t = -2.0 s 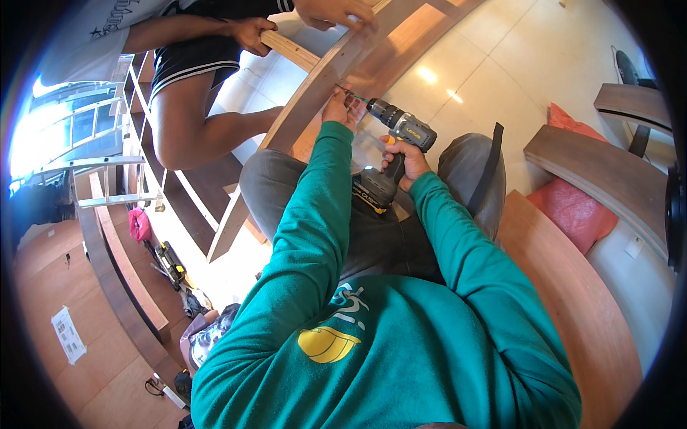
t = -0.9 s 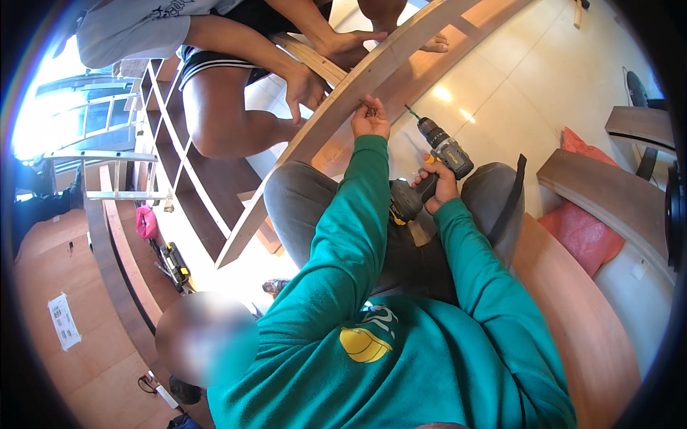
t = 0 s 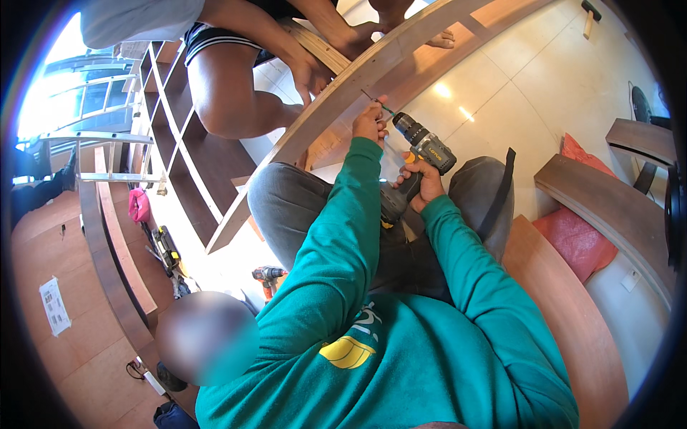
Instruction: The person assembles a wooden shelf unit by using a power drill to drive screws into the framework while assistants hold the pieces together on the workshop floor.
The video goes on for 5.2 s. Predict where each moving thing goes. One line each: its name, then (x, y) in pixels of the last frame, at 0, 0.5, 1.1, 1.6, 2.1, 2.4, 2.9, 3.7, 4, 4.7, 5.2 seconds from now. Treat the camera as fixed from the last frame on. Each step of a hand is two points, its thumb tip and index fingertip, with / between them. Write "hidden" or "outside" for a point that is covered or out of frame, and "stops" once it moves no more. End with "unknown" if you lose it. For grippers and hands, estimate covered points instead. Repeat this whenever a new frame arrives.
grey and yellow cordless drill: (428, 148) (427, 149) (427, 150) (429, 148) (447, 147) (439, 146) (422, 140) (417, 138) (419, 138) (424, 145) (442, 148)
left hand: (378, 105)/(383, 99) (379, 104)/(380, 97) (379, 105)/(379, 99) (379, 99)/(382, 96) (386, 83)/(396, 85) (390, 111)/(392, 105) (369, 100)/(372, 101) (385, 94)/(386, 94) (390, 98)/(393, 107) (365, 88)/(372, 91) (377, 106)/(380, 104)
right hand: (411, 164)/(404, 156) (411, 164)/(402, 156) (410, 165)/(403, 157) (413, 163)/(404, 155) (426, 156)/(420, 151) (423, 160)/(414, 151) (406, 155)/(397, 146) (400, 151)/(392, 142) (400, 151)/(395, 146) (405, 157)/(403, 154) (422, 163)/(416, 153)

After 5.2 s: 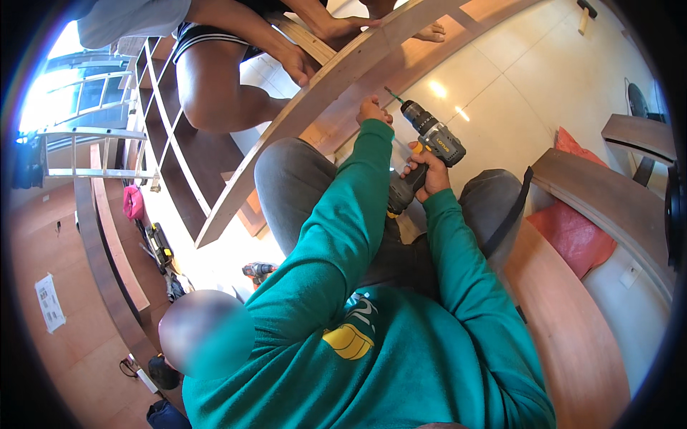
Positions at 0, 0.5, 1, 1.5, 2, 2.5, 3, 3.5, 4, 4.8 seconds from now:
grey and yellow cordless drill: (437, 139) (403, 130) (394, 136) (398, 134) (408, 143) (415, 142) (450, 131) (519, 139) (551, 131) (531, 32)
left hand: (370, 98)/(373, 95) (344, 97)/(351, 94) (339, 89)/(347, 86) (359, 78)/(362, 88) (343, 75)/(353, 77) (345, 69)/(354, 71) (389, 85)/(395, 91) (542, 62)/(541, 74) outside outside
right hand: (416, 154)/(410, 145) (383, 148)/(379, 133) (376, 148)/(378, 137) (374, 146)/(374, 138) (381, 156)/(381, 147) (389, 155)/(391, 147) (424, 145)/(430, 132) (491, 127)/(493, 120) (528, 117)/(534, 112) (513, 28)/(514, 35)

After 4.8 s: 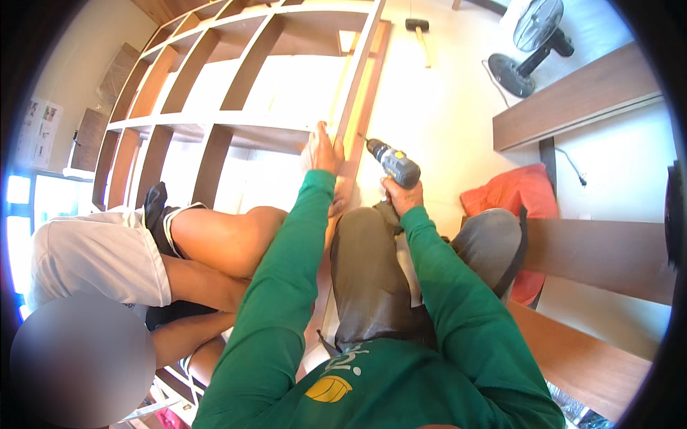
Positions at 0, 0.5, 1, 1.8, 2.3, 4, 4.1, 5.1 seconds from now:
left hand: (337, 141)/(321, 126) (338, 143)/(318, 130) (332, 149)/(309, 134) (330, 151)/(305, 139) (354, 146)/(347, 158) (340, 163)/(343, 164) (340, 163)/(343, 164) (361, 132)/(358, 140)
right hand: (383, 181)/(386, 182) (390, 173)/(388, 175) (395, 167)/(383, 171) (390, 170)/(378, 176) (388, 171)/(381, 171) (400, 174)/(391, 176) (399, 175)/(390, 176) (392, 170)/(382, 171)

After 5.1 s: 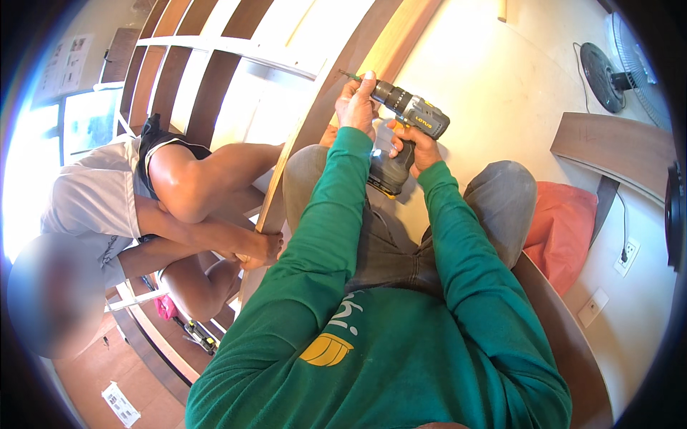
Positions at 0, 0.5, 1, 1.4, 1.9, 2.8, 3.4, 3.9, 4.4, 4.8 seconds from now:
grey and yellow cordless drill: (420, 116) (418, 114) (426, 115) (429, 117) (436, 119) (413, 122) (412, 124) (422, 129) (435, 123) (418, 121)
left hand: (371, 74)/(369, 82) (369, 76)/(367, 79) (359, 77)/(360, 83) (334, 74)/(343, 73) (344, 73)/(348, 76) (340, 100)/(343, 103) (362, 85)/(360, 93) (345, 89)/(353, 91) (350, 96)/(355, 100) (347, 99)/(352, 96)
right hand: (401, 129)/(391, 125) (398, 129)/(390, 124) (404, 128)/(398, 128) (407, 128)/(405, 128) (416, 134)/(408, 131) (398, 137)/(390, 135) (394, 136)/(388, 136) (404, 141)/(404, 143) (417, 137)/(409, 134) (401, 135)/(394, 133)

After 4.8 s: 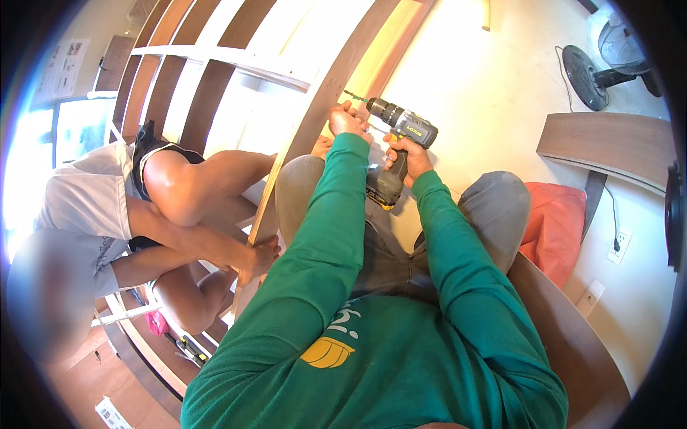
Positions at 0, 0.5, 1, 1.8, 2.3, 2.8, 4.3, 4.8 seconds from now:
grey and yellow cordless drill: (411, 128) (409, 126) (411, 125) (416, 121) (549, 118) (530, 109) outside outside
left hand: (342, 108)/(346, 105) (347, 101)/(347, 97) (345, 97)/(350, 100) (341, 89)/(345, 90) (463, 13)/(468, 19) outside outside outside
right hand: (395, 142)/(387, 140) (392, 141)/(384, 138) (393, 138)/(389, 137) (405, 136)/(397, 134) (528, 103)/(528, 102) (515, 96)/(513, 99) outside outside

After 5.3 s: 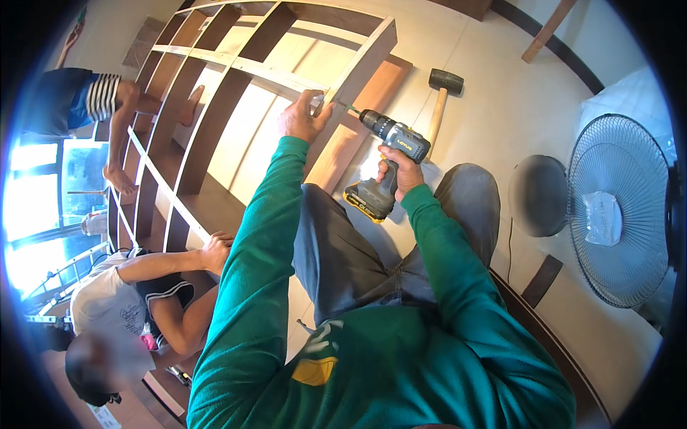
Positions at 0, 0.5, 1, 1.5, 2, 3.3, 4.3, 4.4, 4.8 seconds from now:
left hand: (334, 107)/(322, 95) (326, 107)/(320, 91) (324, 108)/(319, 93) (323, 109)/(317, 93) (318, 107)/(312, 106) (340, 141)/(346, 141) (345, 112)/(342, 112) (340, 112)/(341, 112) (331, 111)/(337, 112)

